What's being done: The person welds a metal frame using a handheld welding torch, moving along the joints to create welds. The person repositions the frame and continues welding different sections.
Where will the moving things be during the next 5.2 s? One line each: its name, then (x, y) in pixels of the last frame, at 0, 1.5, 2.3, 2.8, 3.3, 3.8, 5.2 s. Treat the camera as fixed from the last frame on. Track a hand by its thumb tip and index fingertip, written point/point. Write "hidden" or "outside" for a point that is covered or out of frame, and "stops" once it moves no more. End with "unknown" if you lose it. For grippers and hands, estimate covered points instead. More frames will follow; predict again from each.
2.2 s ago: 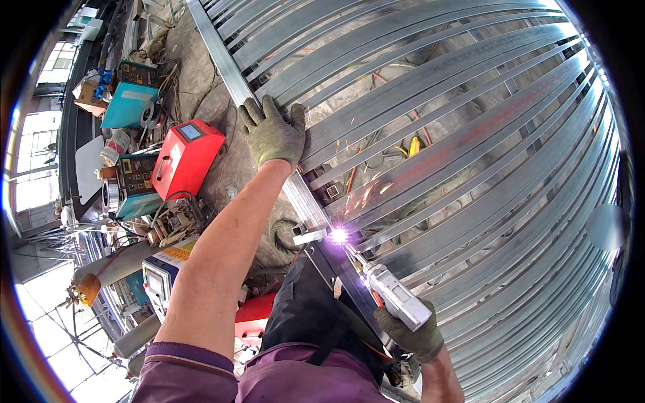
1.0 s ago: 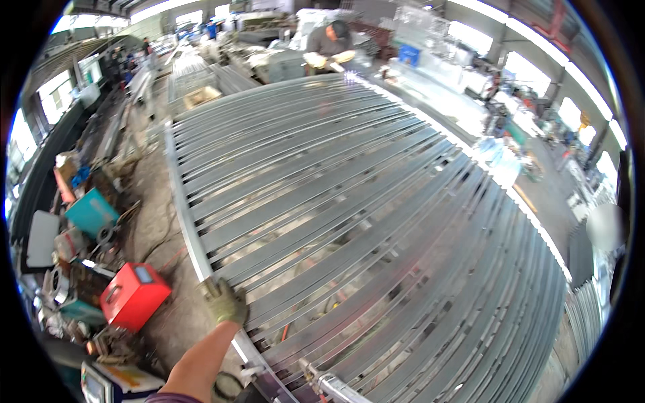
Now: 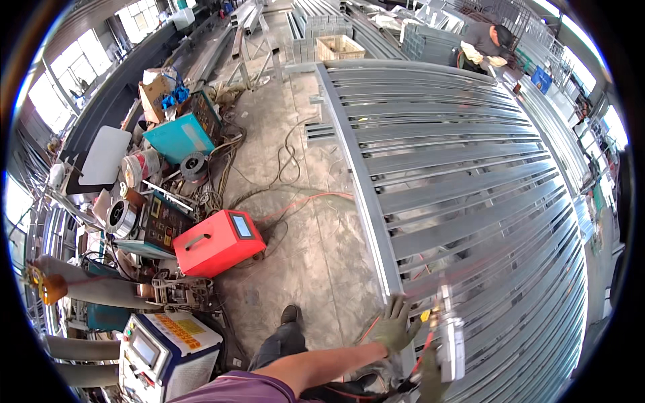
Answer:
silver handheld laser welding torch: (450, 343) (433, 162) (359, 108) (363, 75) (355, 85) (351, 84) (381, 84)
left hand: (411, 324)/(403, 303) (237, 212)/(236, 219) (344, 80)/(347, 70) (352, 86)/(363, 76) (353, 84)/(358, 84) (353, 83)/(360, 82) (345, 89)/(340, 80)
right hand: (429, 350)/(437, 342) (415, 162)/(420, 160) (345, 106)/(353, 111) (350, 73)/(355, 76) (347, 80)/(349, 87) (341, 81)/(344, 84) (369, 82)/(372, 86)

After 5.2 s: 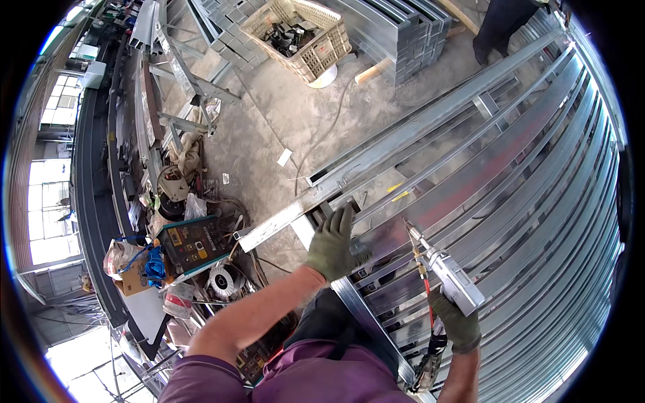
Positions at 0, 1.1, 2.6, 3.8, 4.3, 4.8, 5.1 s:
silver handheld laser welding torch: (453, 280) (426, 284) (379, 279) (378, 281) (379, 282) (386, 287) (382, 281)
left hand: (374, 253)/(350, 204) (382, 199)/(391, 143) (384, 206)/(394, 144) (383, 206)/(396, 142) unknown
right hand: (428, 300)/(433, 285) (406, 307)/(412, 288) (363, 301)/(365, 284) (363, 303)/(366, 287) (364, 304)/(368, 289) (369, 307)/(373, 294) (365, 302)/(368, 286)

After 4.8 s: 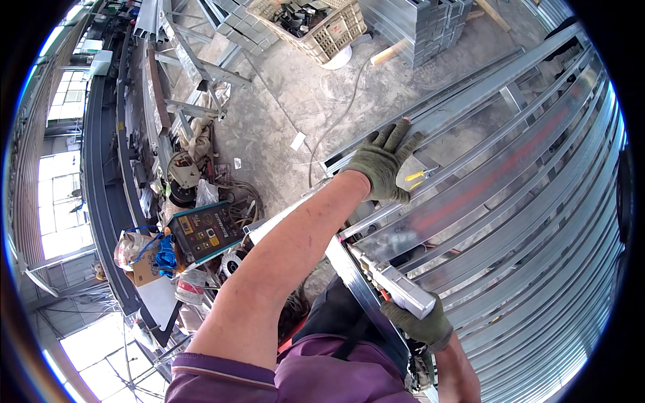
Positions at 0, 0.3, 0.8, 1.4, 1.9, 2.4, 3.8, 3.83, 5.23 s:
silver handheld laser welding torch: (402, 289) (398, 282) (392, 281) (391, 283) (392, 284) (393, 285) (455, 307) (457, 311) (379, 202)
right hand: (384, 311)/(388, 296) (380, 304)/(384, 288) (376, 303)/(380, 287) (374, 305)/(380, 288) (375, 305)/(380, 290) (377, 307)/(382, 292) (434, 320)/(439, 307) (436, 320)/(441, 309) (354, 216)/(366, 224)

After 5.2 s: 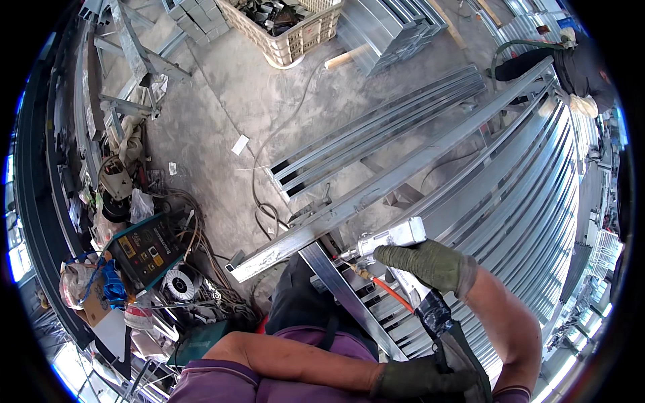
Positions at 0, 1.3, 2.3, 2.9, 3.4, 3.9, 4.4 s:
silver handheld laser welding torch: (391, 239) (378, 233) (383, 235) (393, 229) (383, 236) stops
left hand: (478, 381)/(482, 394) (475, 356)/(481, 379) (478, 362)/(486, 380) (477, 366)/(484, 384) (475, 363)/(483, 379) (474, 365)/(480, 382) (472, 371)/(476, 388)
right hand: (377, 256)/(372, 255) (362, 246)/(363, 253) (368, 249)/(365, 255) (378, 241)/(374, 247) (366, 250)/(365, 254) stops

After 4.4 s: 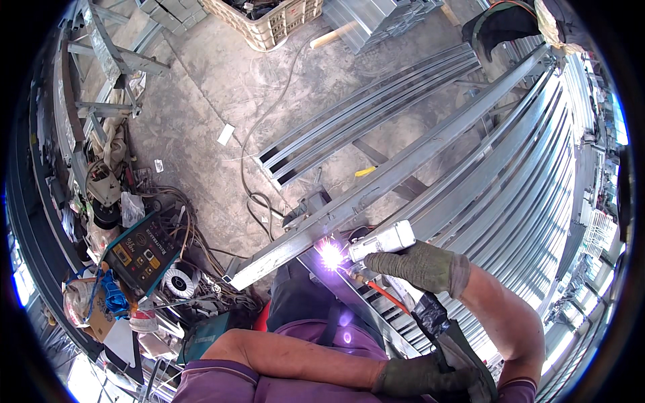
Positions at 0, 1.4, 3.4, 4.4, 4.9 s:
silver handheld laser welding torch: (383, 242) (404, 287) (396, 308) (379, 297) (378, 296)
left hand: (472, 378)/(475, 388) (407, 370)/(412, 363) (389, 324)/(383, 314) (359, 309)/(359, 300) (362, 311)/(358, 298)
right hand: (366, 262)/(366, 260) (392, 314)/(382, 281) (388, 327)/(386, 313) (373, 316)/(367, 300) (373, 314)/(366, 300)

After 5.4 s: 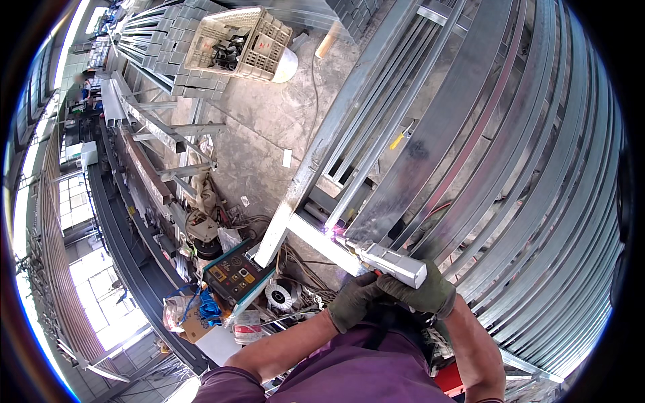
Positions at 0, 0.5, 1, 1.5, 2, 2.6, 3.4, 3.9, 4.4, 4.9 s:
silver handheld laser welding torch: (393, 264) (394, 266) (395, 266) (393, 266) (413, 271) (484, 313) (415, 256) (407, 256) (404, 259) (404, 262)
left hand: (380, 285)/(393, 274) (380, 282)/(394, 275) (380, 281)/(395, 277) (379, 282)/(394, 276) (401, 293)/(408, 287) (383, 187)/(383, 127) (384, 187)/(375, 136) (385, 190)/(375, 138) (384, 190)/(374, 143) (385, 188)/(372, 143)
right hand: (381, 287)/(382, 272) (382, 288)/(382, 269) (381, 287)/(382, 270) (381, 288)/(383, 273) (398, 296)/(402, 280) (466, 337)/(470, 320) (402, 284)/(400, 262) (395, 282)/(394, 262) (393, 284)/(389, 263) (392, 288)/(391, 266)

